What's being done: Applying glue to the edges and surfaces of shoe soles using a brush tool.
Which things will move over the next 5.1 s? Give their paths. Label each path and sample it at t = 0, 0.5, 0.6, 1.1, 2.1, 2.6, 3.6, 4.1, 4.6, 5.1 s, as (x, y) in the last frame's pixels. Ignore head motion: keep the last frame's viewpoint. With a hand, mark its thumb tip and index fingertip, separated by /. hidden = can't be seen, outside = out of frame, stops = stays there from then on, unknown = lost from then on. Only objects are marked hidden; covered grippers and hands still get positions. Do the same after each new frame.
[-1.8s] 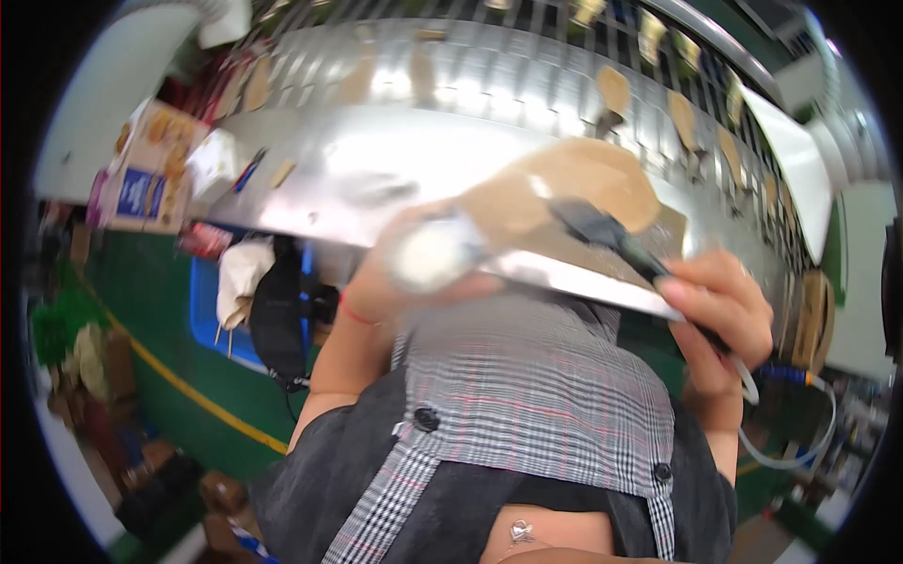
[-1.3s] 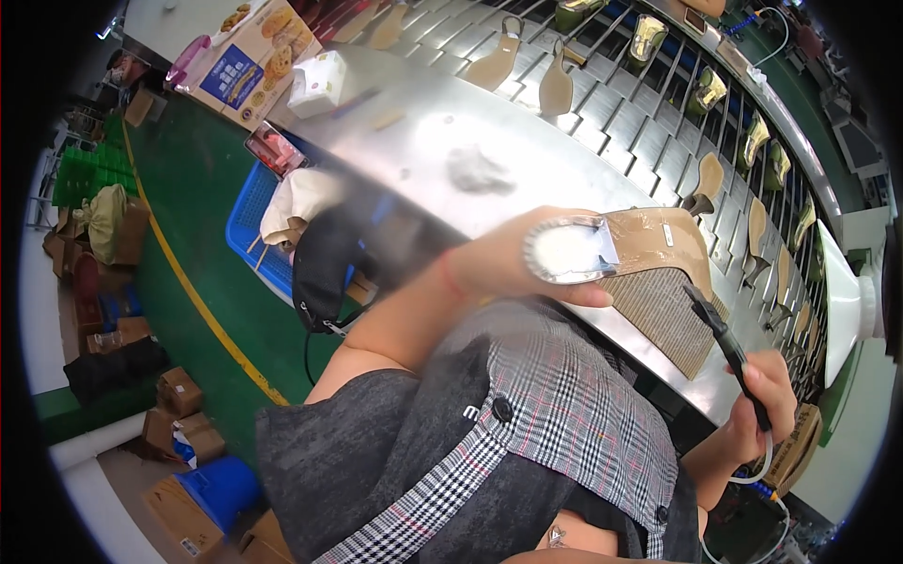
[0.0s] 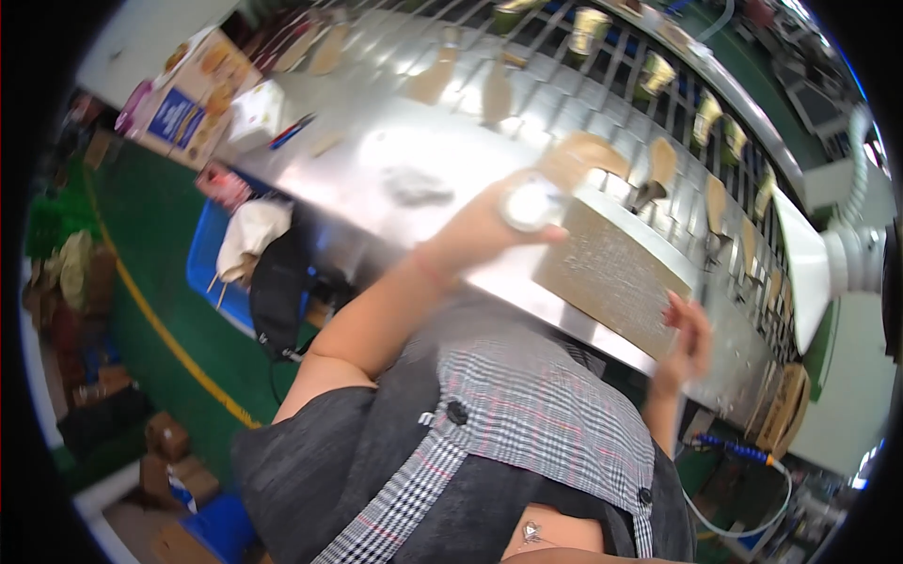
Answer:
black glue brush with hose: (661, 311) (650, 300) (651, 299) (647, 295) (635, 264) (641, 283) (646, 284) (643, 283) stops
tan high-heeled shoe sole: (567, 172) (581, 109) stops
tan high-heeled shoe sole: (497, 92) (497, 92) (497, 92) (509, 95) (386, 177) (330, 132) (370, 133) (366, 134) (365, 132) (356, 128)
left hand: (565, 237)/(566, 189) (579, 152)/(572, 134) (560, 126)/(553, 108) (510, 95)/(487, 89) (468, 135)/(507, 123) (473, 107)/(513, 99) (517, 128)/(555, 120) (512, 126)/(548, 119) (508, 123)/(544, 117) (497, 117)/(529, 110)
right hand: (684, 324)/(687, 301) (621, 320)/(630, 304) (621, 320)/(630, 304) (620, 320)/(628, 302) (629, 291)/(634, 268) (607, 298)/(618, 285) (607, 298)/(630, 289) (608, 297)/(626, 289) (609, 297)/(626, 288) (599, 293)/(618, 281)

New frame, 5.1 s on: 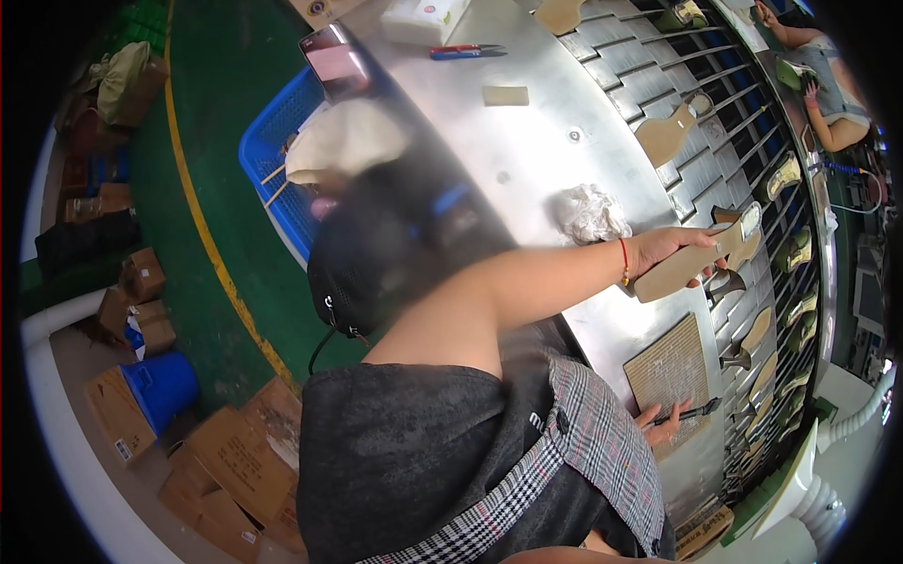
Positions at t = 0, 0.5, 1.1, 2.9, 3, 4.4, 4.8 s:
black glue brush with hose: (690, 413) (698, 402) (714, 412) (666, 454) (669, 448) (673, 487) (714, 469)
tan high-heeled shoe sole: (691, 261) (688, 260) (690, 347) (691, 328) (692, 329) (657, 391) (634, 360)
left hand: (711, 242)/(727, 244) (708, 234)/(727, 247) (704, 327)/(731, 331) (714, 273)/(757, 304) (713, 272)/(756, 309) (697, 316)/(710, 374) (667, 286)/(677, 326)
right hand: (658, 404)/(675, 402) (673, 416)/(690, 402) (726, 452)/(727, 423) (635, 491)/(653, 489) (642, 484)/(661, 479) (672, 525)/(675, 503) (695, 515)/(704, 487)

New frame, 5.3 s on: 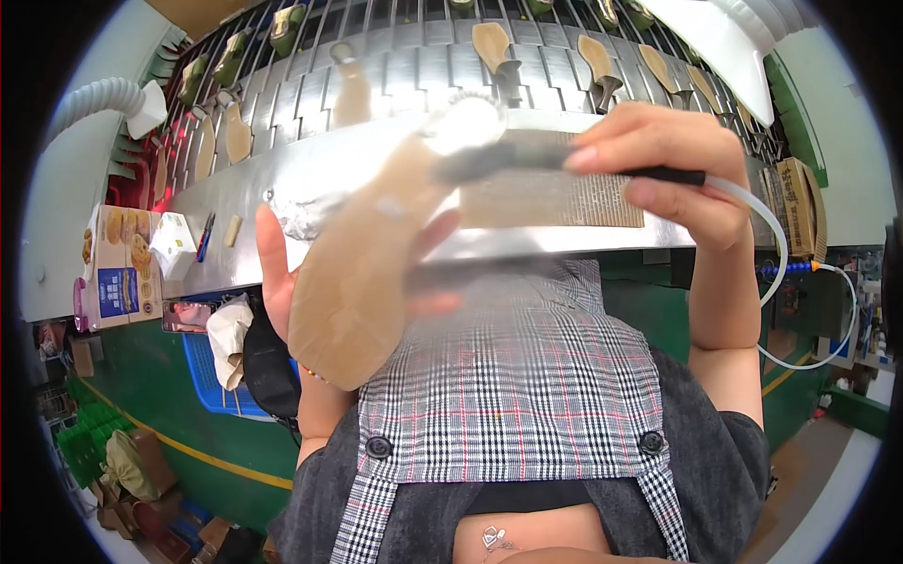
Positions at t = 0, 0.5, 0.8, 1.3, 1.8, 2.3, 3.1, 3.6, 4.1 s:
black glue brush with hose: (547, 158) (534, 203) (495, 275) (492, 294) (522, 276) (558, 210) (625, 155) (591, 185) (590, 184)
tan high-heeled shoe sole: (374, 247) (395, 178) (354, 145) (419, 174) (424, 193) (417, 189) (414, 123) (423, 59) (430, 61)
tan high-heeled shoe sole: (351, 94) (351, 94) (351, 94) (351, 94) (351, 94) (351, 94) (351, 94) (351, 94) (288, 111)
left hand: (261, 215)/(396, 174) (427, 280)/(407, 186) (443, 242)/(409, 188) (447, 243)/(419, 196) (436, 289)/(409, 220) (423, 298)/(385, 209) (474, 156)/(457, 115) (437, 95)/(428, 85) (405, 76)/(398, 74)
right hand: (637, 209)/(593, 169) (600, 223)/(553, 185) (556, 283)/(519, 247) (571, 323)/(526, 310) (608, 324)/(563, 299) (631, 272)/(599, 236) (676, 171)/(645, 147) (623, 193)/(602, 180) (623, 193)/(602, 178)

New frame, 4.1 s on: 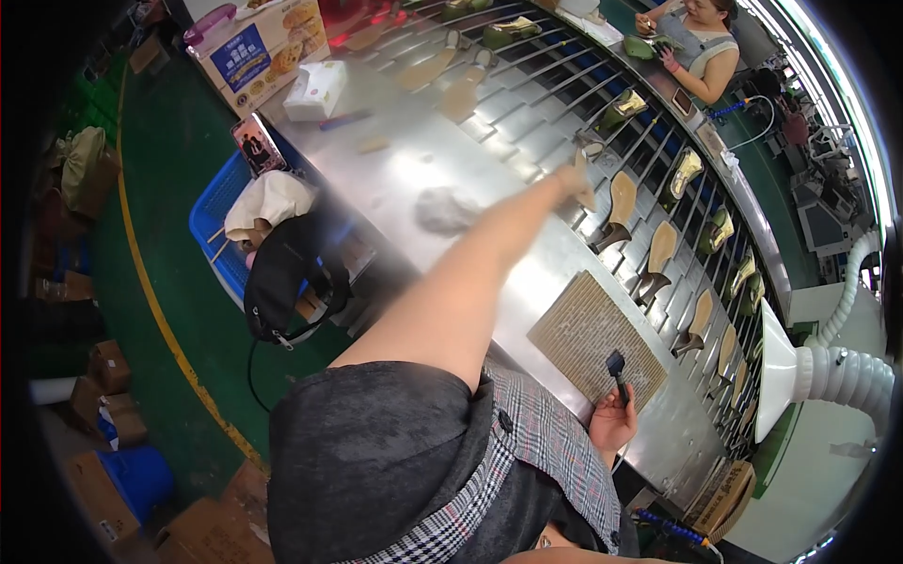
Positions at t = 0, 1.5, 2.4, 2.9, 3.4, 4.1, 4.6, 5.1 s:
black glue brush with hose: (619, 381) (605, 340) (566, 349) (554, 337) (561, 345) (580, 351) (584, 354) (520, 375)
tan high-heeled shoe sole: (581, 180) (628, 309) (533, 257) (534, 260) (538, 276) (552, 300) (556, 307) (556, 294)
left hand: (588, 190)/(584, 181) (560, 230)/(594, 201) (550, 187)/(575, 157) (530, 179)/(575, 187) (536, 196)/(594, 214) (520, 192)/(593, 245) (515, 187)/(592, 245) (518, 185)/(591, 235)
right hand: (633, 405)/(629, 384) (598, 375)/(621, 344) (576, 406)/(583, 371) (569, 394)/(578, 360) (569, 414)/(565, 385) (594, 407)/(591, 377) (607, 427)/(601, 390) (539, 425)/(528, 399)

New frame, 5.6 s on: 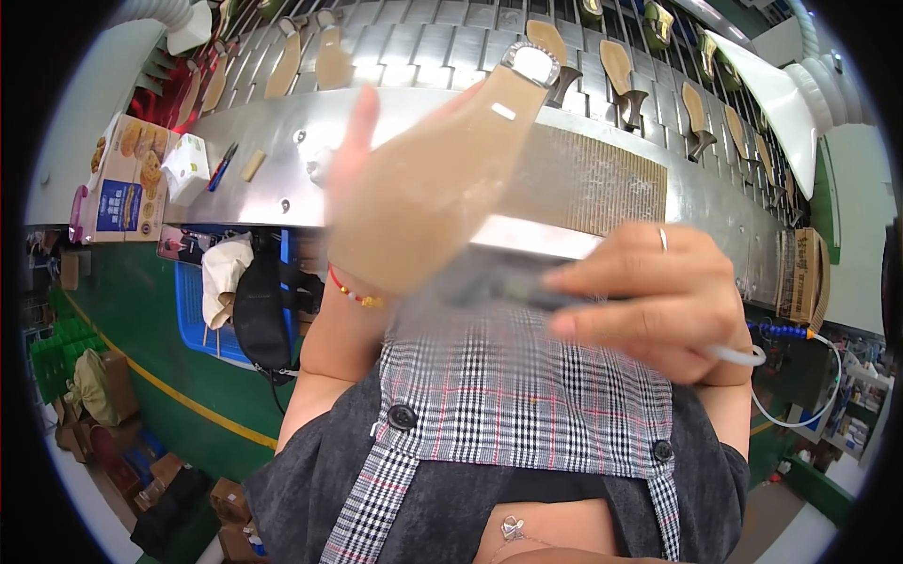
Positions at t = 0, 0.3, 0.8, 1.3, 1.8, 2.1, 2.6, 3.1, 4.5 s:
black glue brush with hose: (536, 292) (573, 292) (617, 265) (648, 219) (671, 189) (602, 197) (530, 279) (562, 262) (602, 189)
tan high-heeled shoe sole: (437, 183) (436, 189) (434, 206) (429, 213) (422, 225) (439, 149) (461, 99) (492, 144) (465, 142)
left hand: (364, 92)/(494, 84) (356, 96)/(501, 96) (333, 112)/(481, 121) (309, 133)/(461, 135) (309, 157)/(439, 156) (439, 229)/(457, 145) (486, 183)/(466, 143) (472, 190)/(458, 172) (426, 210)/(411, 147)
right hand: (598, 328)/(570, 307) (639, 349)/(609, 327) (681, 333)/(650, 302) (712, 314)/(679, 276) (732, 251)/(704, 217) (652, 246)/(624, 202) (583, 331)/(562, 300) (618, 330)/(590, 318) (637, 247)/(629, 215)

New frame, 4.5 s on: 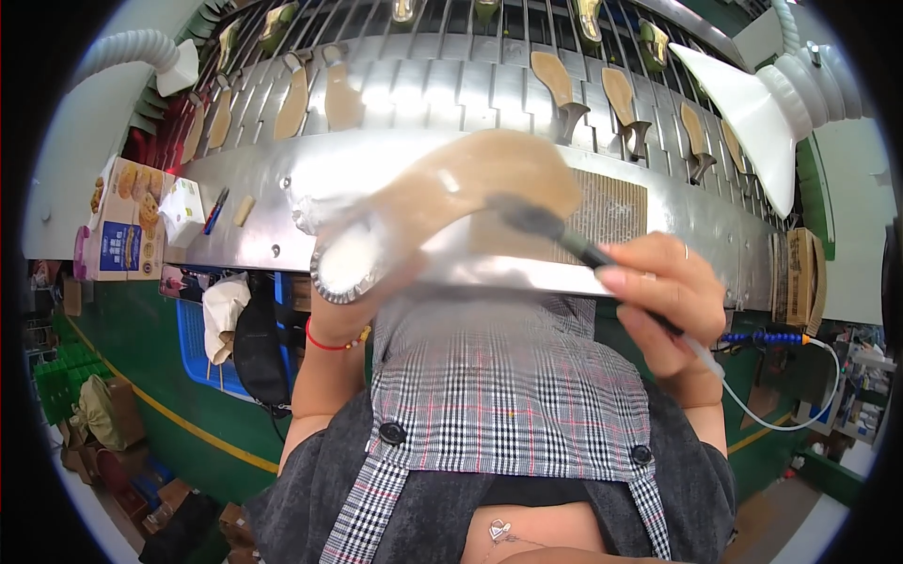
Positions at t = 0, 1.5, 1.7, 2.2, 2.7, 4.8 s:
black glue brush with hose: (578, 248) (610, 200) (610, 201) (571, 197) (459, 193) (420, 309)
tan high-heeled shoe sole: (444, 193) (485, 70) stops
tan high-heeled shoe sole: (341, 99) (364, 92) (390, 45) (355, 162) (389, 185) (355, 198)
left hand: (408, 267)/(390, 204) (384, 94)/(354, 88) (382, 34)/(385, 34) (307, 133)/(348, 96) (347, 159)/(411, 128) (313, 144)/(386, 119)
right hand: (617, 305)/(605, 278) (591, 233)/(594, 209) (591, 233)/(593, 210) (578, 211)/(580, 191) (501, 239)/(483, 172) (486, 358)/(436, 351)

